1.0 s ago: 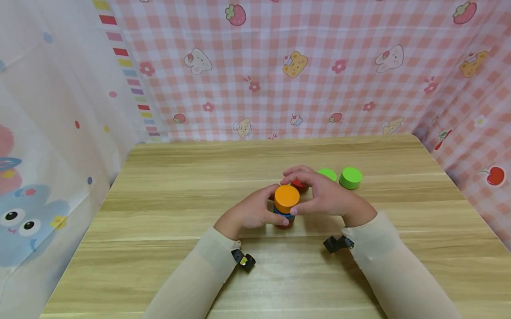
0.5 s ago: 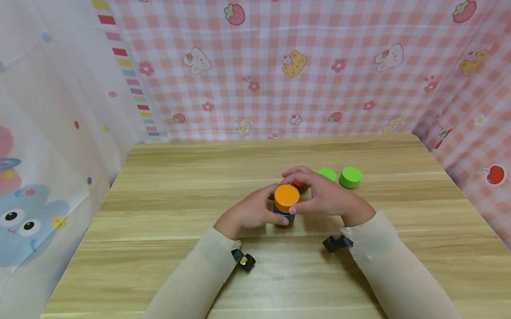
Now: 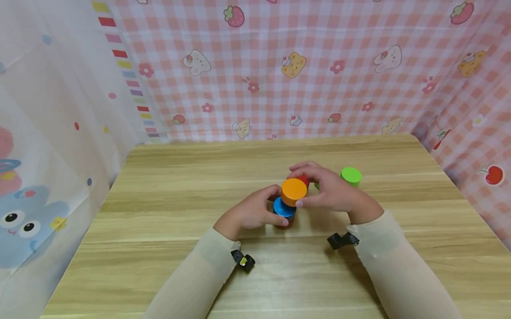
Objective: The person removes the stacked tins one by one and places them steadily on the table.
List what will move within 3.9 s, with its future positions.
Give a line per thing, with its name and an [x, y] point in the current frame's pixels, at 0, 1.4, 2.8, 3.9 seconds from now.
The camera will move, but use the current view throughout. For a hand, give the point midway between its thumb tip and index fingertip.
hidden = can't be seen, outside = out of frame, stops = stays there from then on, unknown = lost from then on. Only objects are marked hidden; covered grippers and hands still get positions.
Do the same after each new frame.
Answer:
orange round tin: [294, 191] [322, 171] [361, 158] [375, 163]
right hand: [289, 189] [316, 171] [353, 156] [366, 161]

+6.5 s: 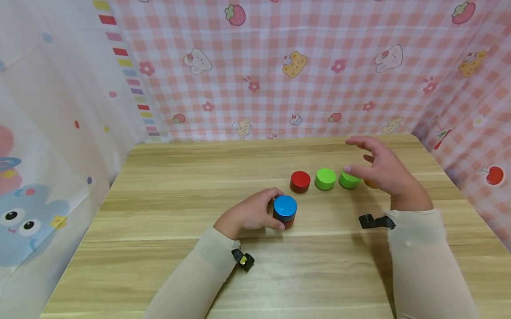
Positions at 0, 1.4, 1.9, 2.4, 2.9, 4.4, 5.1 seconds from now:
blue round tin: [285, 208] [285, 208] [285, 208] [285, 209] [294, 199] [340, 169] [361, 165]
right hand: [340, 155] [286, 194] [280, 206] [280, 208] [288, 199] [331, 169] [351, 162]

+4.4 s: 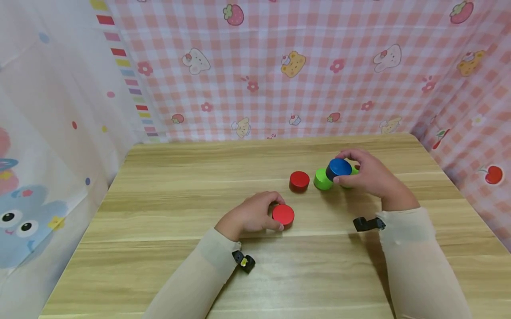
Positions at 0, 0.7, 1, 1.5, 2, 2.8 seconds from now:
blue round tin: [339, 169] [360, 164] [372, 162] [388, 162] [403, 164] [403, 174]
right hand: [330, 169] [350, 162] [362, 161] [378, 159] [393, 161] [396, 171]

